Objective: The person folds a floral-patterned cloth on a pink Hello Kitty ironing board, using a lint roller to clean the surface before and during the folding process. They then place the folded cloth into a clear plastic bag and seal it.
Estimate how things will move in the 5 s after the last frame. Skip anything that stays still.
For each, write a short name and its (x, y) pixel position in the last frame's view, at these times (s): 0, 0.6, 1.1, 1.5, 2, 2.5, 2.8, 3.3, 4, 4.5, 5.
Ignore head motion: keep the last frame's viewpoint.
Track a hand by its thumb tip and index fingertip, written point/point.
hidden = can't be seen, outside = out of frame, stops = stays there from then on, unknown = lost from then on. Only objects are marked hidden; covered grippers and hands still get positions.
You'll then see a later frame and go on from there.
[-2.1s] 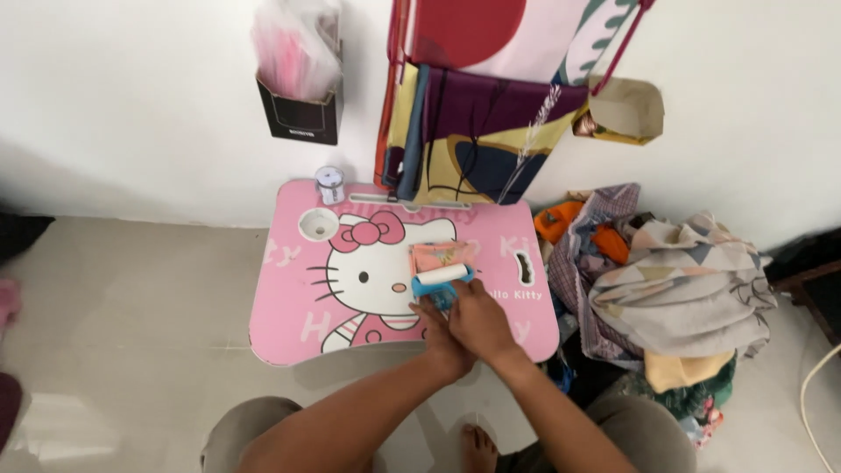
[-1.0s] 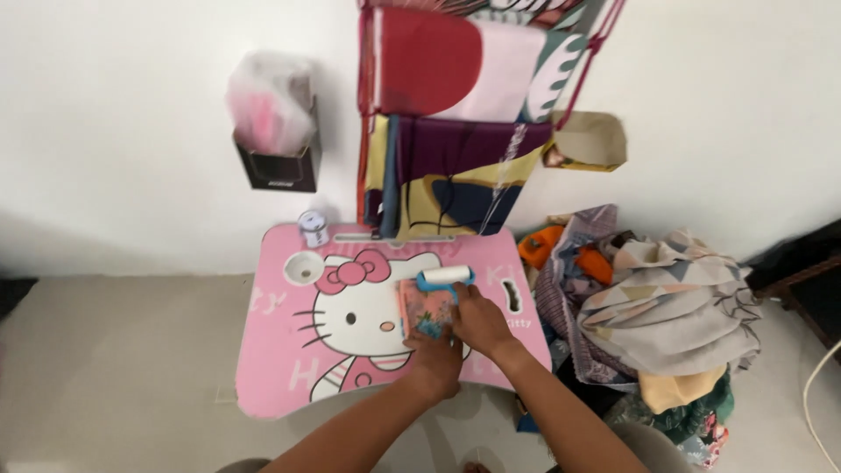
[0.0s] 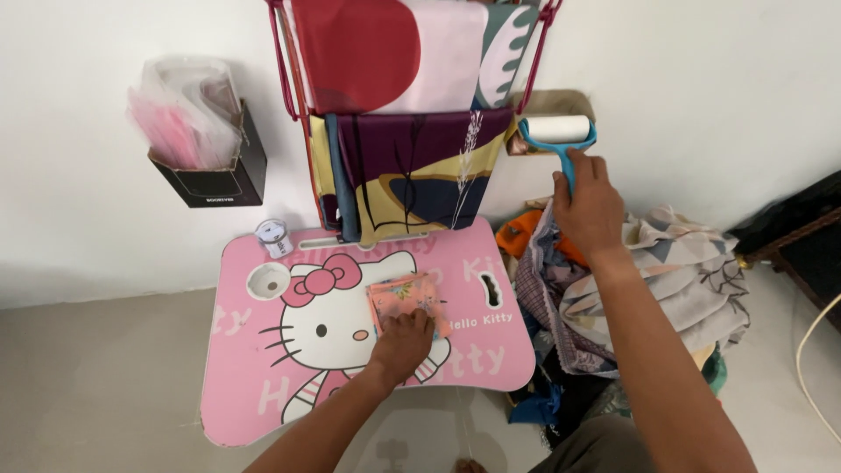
peach floral cloth: (405, 301) (404, 302) (416, 319) (411, 305) (409, 310) (426, 313) (422, 315) (427, 321) (430, 317) (427, 321) (418, 315)
left hand: (409, 341)/(415, 324) (402, 332)/(419, 320) (397, 318)/(391, 298) (379, 289)/(371, 294) (383, 321)/(372, 327) (413, 347)/(407, 352) (391, 317)/(384, 301) (394, 332)/(382, 321) (406, 333)/(397, 332) (399, 341)/(389, 332) (401, 322)/(394, 314)
right hand: (560, 172)/(570, 151) (449, 356)/(422, 305) (425, 290)/(434, 296) (437, 281)/(436, 269) (425, 287)/(436, 272) (444, 301)/(435, 267) (438, 309)/(446, 280) (438, 306)/(451, 279) (446, 332)/(463, 340) (433, 320)/(467, 294) (425, 326)/(440, 293)

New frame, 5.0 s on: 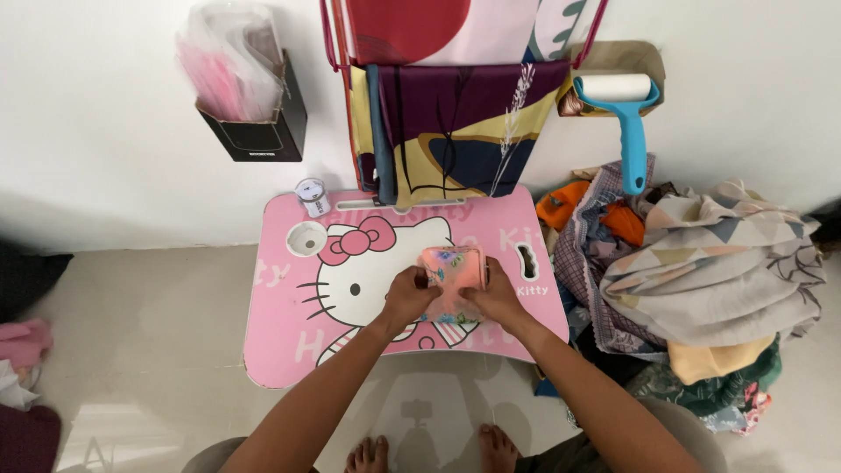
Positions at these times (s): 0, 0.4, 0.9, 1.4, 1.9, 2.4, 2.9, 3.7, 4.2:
left hand: (436, 288)/(429, 280) (449, 280)/(447, 273) (440, 303)/(453, 282) (435, 300)/(446, 282) (430, 284)/(427, 286) (424, 287)/(416, 294) (423, 290)/(406, 278) (435, 308)/(436, 288) (445, 304)/(429, 265)
right hand: (460, 294)/(477, 262) (463, 286)/(485, 240) (472, 296)/(477, 255) (475, 325)/(468, 291) (471, 306)/(479, 291) (477, 293)/(483, 292) (476, 295)/(486, 273) (461, 301)/(466, 281) (454, 302)/(469, 261)

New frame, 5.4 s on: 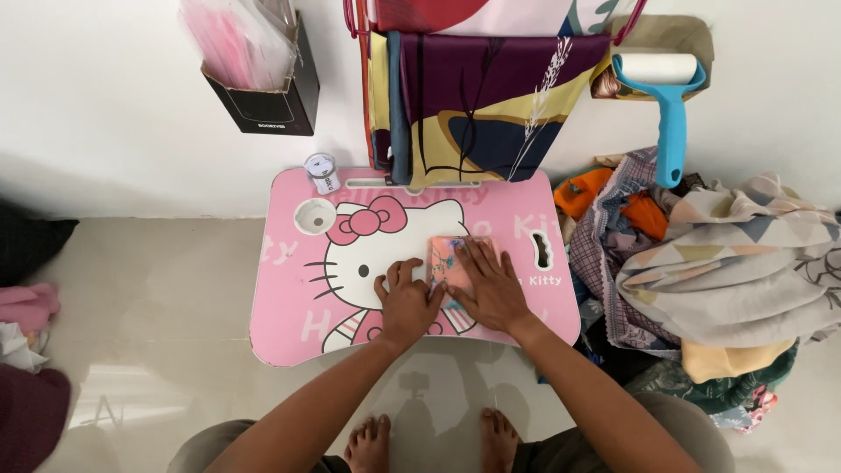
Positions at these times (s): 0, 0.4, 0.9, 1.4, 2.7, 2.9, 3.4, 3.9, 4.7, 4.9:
white hijabku label: hidden hidden hidden hidden hidden (381, 197) (456, 248) (463, 246) stops
left hand: (442, 285)/(428, 304) (447, 287)/(451, 257) (445, 283)/(436, 244) (338, 178)/(343, 178) (303, 154)/(312, 150) (357, 210)/(367, 187) (440, 256)/(444, 242) (445, 248)/(445, 243) (439, 243)/(442, 222) (425, 239)/(427, 218)
right hand: (449, 291)/(456, 249) (452, 290)/(468, 242) (469, 271)/(488, 223) (531, 242)/(533, 257) (491, 232)/(485, 228) (465, 236)/(465, 208) (464, 247)/(461, 234) (476, 246)/(470, 238) (483, 249)/(480, 211) (491, 250)/(487, 211)

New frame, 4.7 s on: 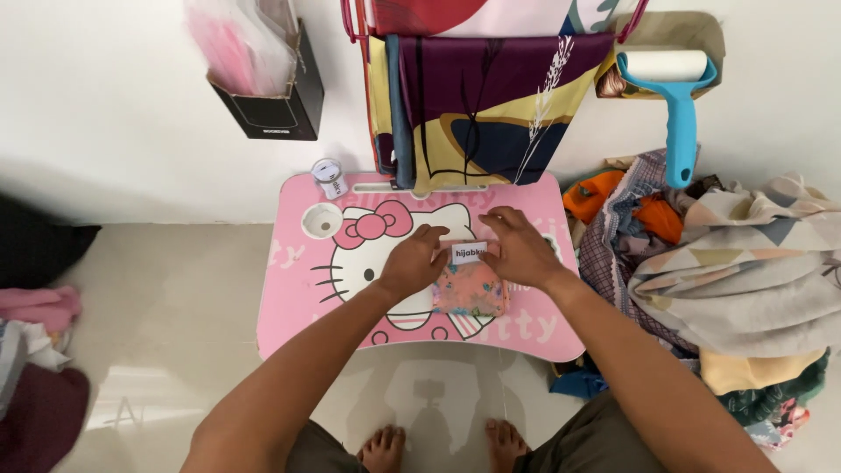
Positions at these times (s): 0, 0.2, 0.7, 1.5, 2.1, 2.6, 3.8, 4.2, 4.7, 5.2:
clear plastic bag: hidden hidden hidden outside (458, 417) (455, 339) (398, 290) stops
left hand: (441, 253)/(445, 233) (427, 249)/(429, 229) (260, 5)/outside outside (407, 198)/(412, 199) (377, 234)/(397, 221) (379, 296)/(367, 260) (374, 276)/(371, 243) (463, 330)/(463, 302) (476, 333)/(471, 304)
right hand: (486, 259)/(483, 222) (494, 261)/(490, 221) (487, 252)/(481, 223) (495, 250)/(489, 226) (511, 190)/(450, 187) (480, 217)/(448, 220) (483, 238)/(483, 219) (471, 252)/(466, 231) (468, 267)/(466, 242) (473, 273)/(479, 259)

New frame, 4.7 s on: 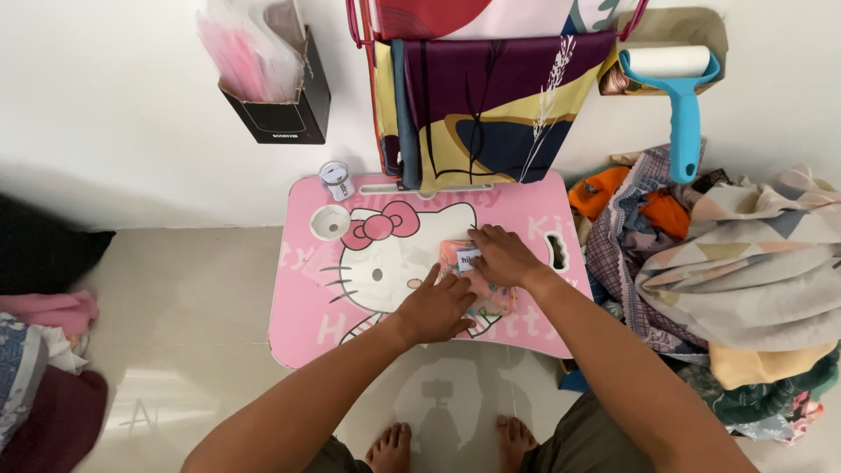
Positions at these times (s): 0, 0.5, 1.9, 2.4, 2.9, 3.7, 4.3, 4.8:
peach floral cloth: (478, 279) (483, 280) (491, 263) (477, 238) (473, 236) stops
white hijabku label: (469, 259) (475, 262) (494, 247) (473, 212) (468, 212) (468, 218) stops
left hand: (471, 322)/(470, 295) (483, 325)/(478, 296) (483, 254)/(480, 236) (461, 226)/(455, 210) (457, 226)/(449, 207) (458, 226)/(450, 215) (449, 214)/(445, 216) (448, 212)/(443, 216)
right hand: (474, 259)/(472, 235) (479, 266)/(485, 252) (498, 250)/(497, 226) (524, 195)/(494, 198) (490, 215)/(499, 201) (488, 217)/(492, 207) (498, 202)/(492, 207) (484, 223)/(488, 210)

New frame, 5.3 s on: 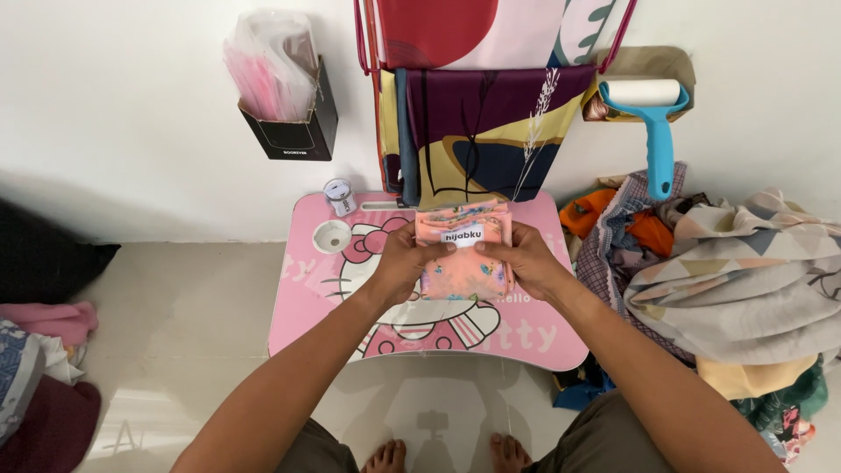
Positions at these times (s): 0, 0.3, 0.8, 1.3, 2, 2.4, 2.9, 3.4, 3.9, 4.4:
peach floral cloth: (465, 252) (472, 251) (466, 253) (466, 252) (450, 263) (430, 268) (445, 282) (514, 272) (502, 268) (478, 267)
clear plastic bag: (415, 313) (415, 313) (415, 313) (415, 313) (415, 313) (415, 313) (415, 313) (405, 310) (440, 296) (429, 288)
left hand: (455, 247)/(444, 229) (457, 249)/(452, 234) (441, 242)/(443, 229) (430, 245)/(435, 241) (444, 253)/(445, 245) (430, 247)/(430, 256) (418, 267)/(420, 270) (407, 362)/(415, 334) (407, 262)/(405, 249) (411, 275)/(411, 257)
right hand: (477, 248)/(481, 235) (483, 240)/(490, 228) (490, 245)/(482, 233) (512, 236)/(491, 242) (458, 297)/(485, 267) (463, 286)/(424, 279) (471, 303)/(436, 288) (536, 285)/(500, 257) (523, 283)/(489, 251) (499, 283)/(465, 249)

